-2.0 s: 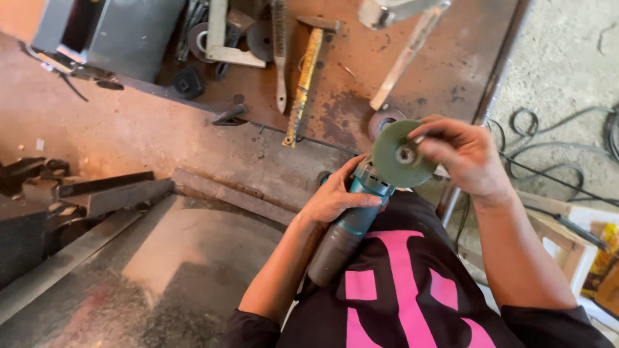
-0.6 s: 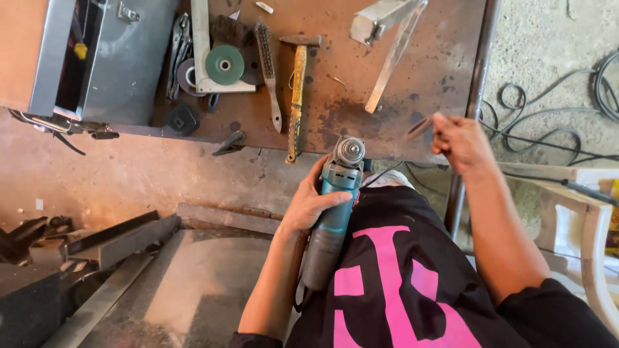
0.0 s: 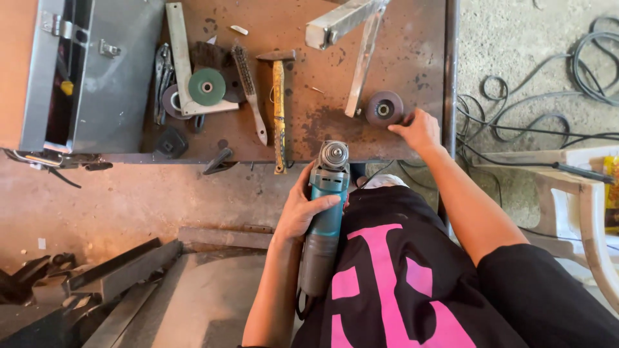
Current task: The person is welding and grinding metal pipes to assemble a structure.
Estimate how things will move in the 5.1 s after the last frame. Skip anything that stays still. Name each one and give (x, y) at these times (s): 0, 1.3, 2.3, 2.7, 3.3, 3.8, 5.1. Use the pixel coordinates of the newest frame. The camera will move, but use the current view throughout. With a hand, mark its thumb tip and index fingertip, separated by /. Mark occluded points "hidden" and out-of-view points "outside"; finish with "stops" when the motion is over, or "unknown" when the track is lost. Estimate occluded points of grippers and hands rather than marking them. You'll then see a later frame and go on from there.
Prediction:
teal angle grinder: (324, 218) (348, 216) (359, 216) stops
brown flap disc: (384, 109) (374, 147) (387, 147) (390, 148) (390, 147) (391, 146) (394, 144)
small grinder lock nut: hidden hidden (456, 118) (404, 143) (402, 143) (402, 141) (397, 144)
left hand: (337, 201)/(325, 157) (367, 198)/(351, 151) (379, 197)/(363, 152) stops
right hand: (389, 129)/(411, 116) (392, 144)/(394, 160) (446, 137)/(443, 112) (399, 161)/(396, 136) (393, 162)/(399, 136) (398, 159)/(400, 136) (410, 174)/(427, 152)

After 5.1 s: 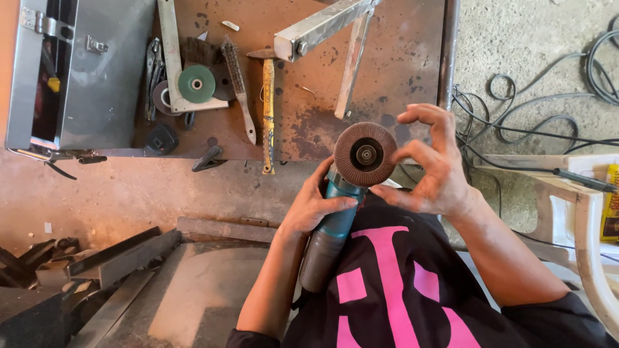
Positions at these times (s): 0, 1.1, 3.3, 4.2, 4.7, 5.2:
teal angle grinder: (334, 222) (336, 220) (406, 118) stops
brown flap disc: (366, 154) (378, 162) (424, 64) stops
small grinder lock nut: (366, 155) (385, 162) (420, 56) stops
left hand: (354, 205)/(342, 157) (364, 210)/(356, 154) outside outside (369, 310)/(382, 298) (314, 191)/(315, 171)
right hand: (377, 186)/(393, 164) (393, 159)/(396, 153) outside outside unknown

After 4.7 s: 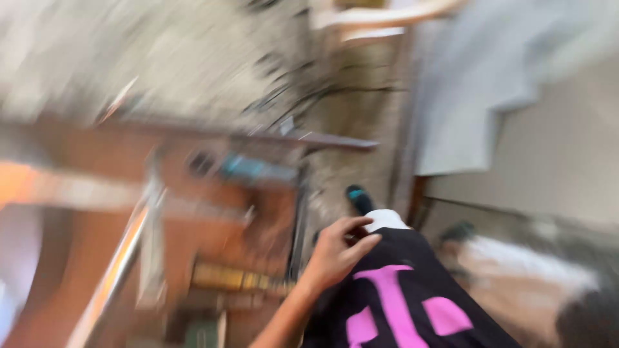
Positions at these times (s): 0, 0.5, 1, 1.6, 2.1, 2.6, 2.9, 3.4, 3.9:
green grinding disc: (201, 333) (201, 333) (201, 333) (201, 333) outside stops
small grinder lock nut: (177, 175) (177, 175) (177, 175) (177, 175) (177, 175) (177, 175) (177, 175) (177, 175) (195, 158)
steel pipe stand with cross base: (124, 246) (124, 246) (124, 246) (120, 263) (37, 220) outside (116, 227) (130, 246) (143, 237)
yellow-handled hammer: (232, 278) (232, 278) (232, 278) (204, 300) (171, 341) (182, 345) stops
wire brush: (227, 302) (227, 302) (227, 302) (200, 316) outside outside stops
left hand: (374, 238)/(370, 221) (275, 276)/(262, 271) (220, 312)/(210, 322) (227, 307)/(228, 322) (196, 335)/(201, 346) outside (255, 277)/(248, 296) (256, 259)/(256, 282) (246, 256)/(244, 277)

